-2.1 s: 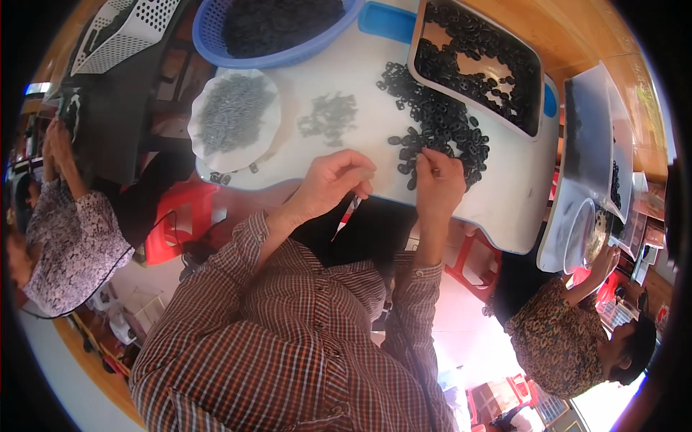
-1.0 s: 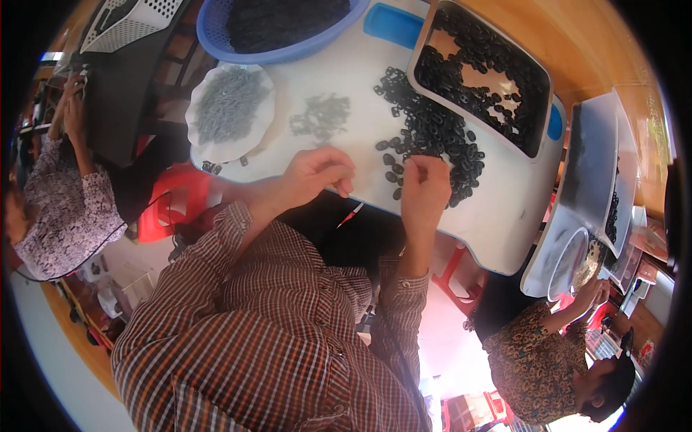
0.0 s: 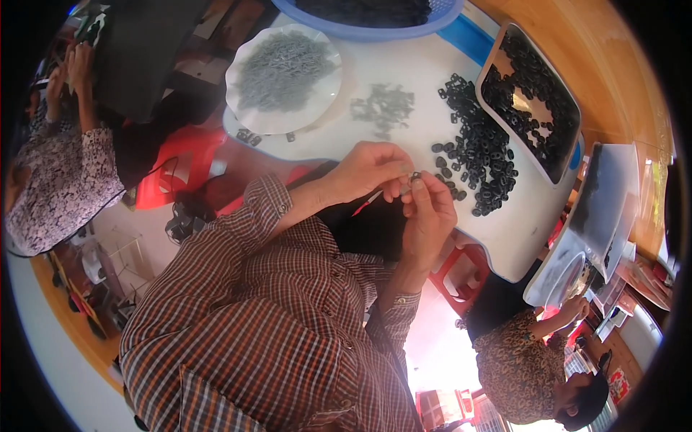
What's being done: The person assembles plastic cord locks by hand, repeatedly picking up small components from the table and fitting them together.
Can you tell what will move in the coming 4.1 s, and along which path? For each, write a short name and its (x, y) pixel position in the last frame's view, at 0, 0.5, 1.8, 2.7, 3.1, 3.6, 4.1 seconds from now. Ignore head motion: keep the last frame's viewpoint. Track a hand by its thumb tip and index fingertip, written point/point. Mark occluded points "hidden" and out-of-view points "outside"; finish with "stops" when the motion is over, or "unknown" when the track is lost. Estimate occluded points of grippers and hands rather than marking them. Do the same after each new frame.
left hand: (406, 165)/(410, 171) (407, 169)/(411, 176) (407, 174)/(407, 179) (408, 173)/(407, 181) (408, 175)/(407, 181) (409, 179)/(407, 186) (434, 151)/(432, 145)
right hand: (421, 181)/(421, 174) (422, 185)/(423, 180) (417, 186)/(420, 181) (415, 189)/(417, 185) (416, 190)/(418, 185) (416, 190)/(413, 188) unknown

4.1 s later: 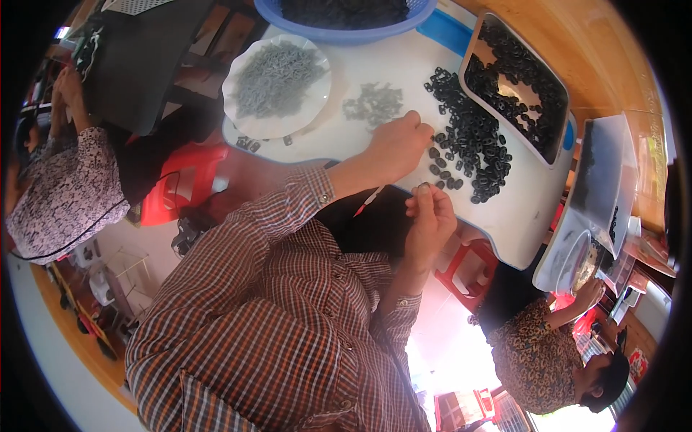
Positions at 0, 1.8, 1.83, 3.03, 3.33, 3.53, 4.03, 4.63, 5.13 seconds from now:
black cord lock body: hidden (418, 193) (416, 194) (408, 193) (406, 193) (406, 193) (402, 192) (397, 193) (395, 198)
black oval cord lock cap: hidden (402, 178) (400, 180) (398, 188) (398, 190) (399, 190) (396, 189) (394, 190) (392, 196)
left hand: (427, 144)/(424, 139) (404, 197)/(407, 175) (404, 197)/(406, 176) (398, 205)/(404, 185) (398, 206)/(404, 186) (396, 206)/(408, 186) (393, 201)/(401, 187) (390, 201)/(398, 188) (388, 206)/(397, 195)

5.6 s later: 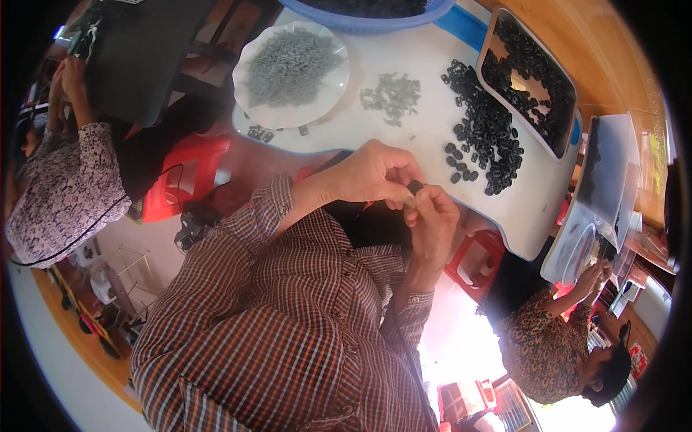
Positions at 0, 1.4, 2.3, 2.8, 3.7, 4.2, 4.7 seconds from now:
left hand: (414, 198)/(418, 183) (404, 200)/(411, 186) (417, 204)/(425, 190) (411, 201)/(421, 187) (368, 22)/outside (383, 122)/(383, 118) (377, 128)/(381, 120)
right hand: (422, 190)/(417, 193) (420, 194)/(413, 199) (431, 195)/(423, 198) (424, 197)/(417, 199) (414, 196)/(407, 199) (407, 193)/(402, 196) (404, 191)/(399, 193)

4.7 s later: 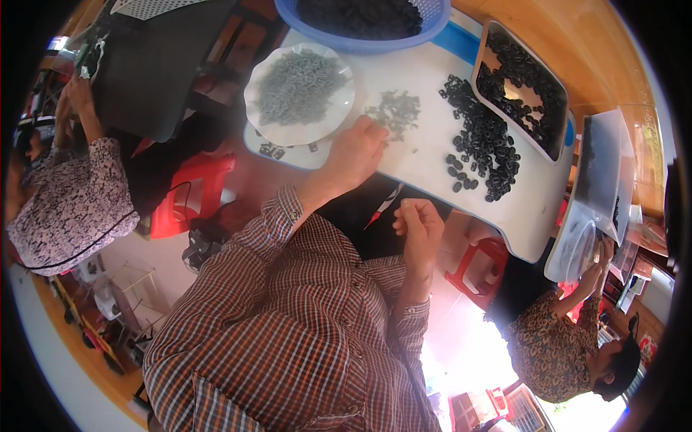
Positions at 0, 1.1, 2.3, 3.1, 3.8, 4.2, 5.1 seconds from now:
left hand: (381, 143)/(385, 135) (408, 171)/(409, 171) (411, 176)/(413, 178) (412, 166)/(412, 174) (422, 173)/(424, 183) (424, 177)/(426, 187) (426, 180)/(426, 187)
right hand: (409, 202)/(404, 204) (462, 173)/(464, 170) (450, 168)/(455, 164) (452, 161)/(456, 159) (433, 191)/(436, 184) (434, 194)/(438, 187) (435, 195)/(438, 189)

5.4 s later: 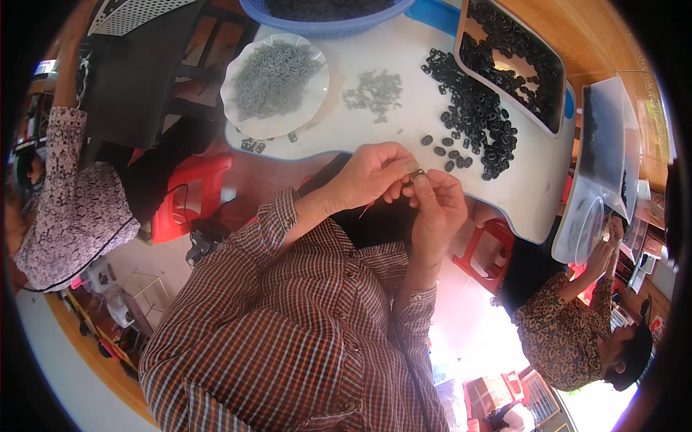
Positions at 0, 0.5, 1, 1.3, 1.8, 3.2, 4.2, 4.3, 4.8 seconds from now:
black cord lock body: (418, 174) (416, 173) (420, 175) (419, 174) (418, 175) (419, 176) (429, 180) (429, 180) (443, 178)
black oval cord lock cap: (426, 140) (426, 140) (426, 140) (426, 140) (426, 140) (426, 140) hidden hidden (427, 160)
left hand: (413, 163)/(413, 170) (412, 161)/(410, 170) (411, 158)/(413, 172) (411, 159)/(413, 173) (412, 164)/(411, 172) (416, 166)/(414, 172) (425, 145)/(429, 133) (426, 148)/(428, 135) (423, 165)/(424, 158)
right hand: (423, 178)/(428, 173) (419, 178)/(427, 178) (423, 180)/(429, 178) (422, 179)/(429, 177) (421, 179)/(428, 180) (420, 179)/(417, 182) (429, 182)/(425, 186) (430, 183)/(425, 186) (443, 182)/(440, 181)

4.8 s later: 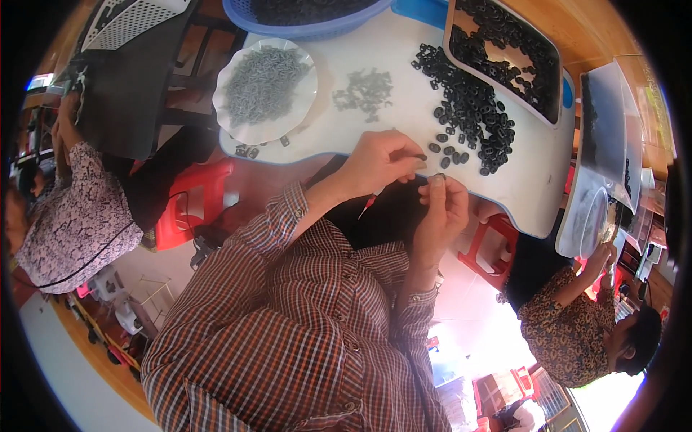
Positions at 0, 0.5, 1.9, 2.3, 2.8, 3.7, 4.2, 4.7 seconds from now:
black cord lock body: (439, 176) (432, 174) (432, 178) (423, 181) (418, 182) (413, 182) (408, 182) (402, 184)
black oval cord lock cap: (421, 158) (417, 180) (413, 178) (408, 170) (407, 172) (407, 177) (401, 179) (397, 182)
left hand: (418, 163)/(418, 156) (413, 187)/(417, 176) (409, 186)/(420, 169) (404, 179)/(414, 162) (405, 181)/(414, 164) (404, 188)/(413, 172) (400, 186)/(408, 173) (396, 189)/(405, 177)
right hand: (439, 179)/(436, 179) (433, 178)/(431, 178) (435, 183)/(430, 181) (427, 185)/(422, 186) (421, 185)/(417, 186) (418, 185)/(414, 188) (414, 185)/(408, 188) (411, 187)/(406, 192)

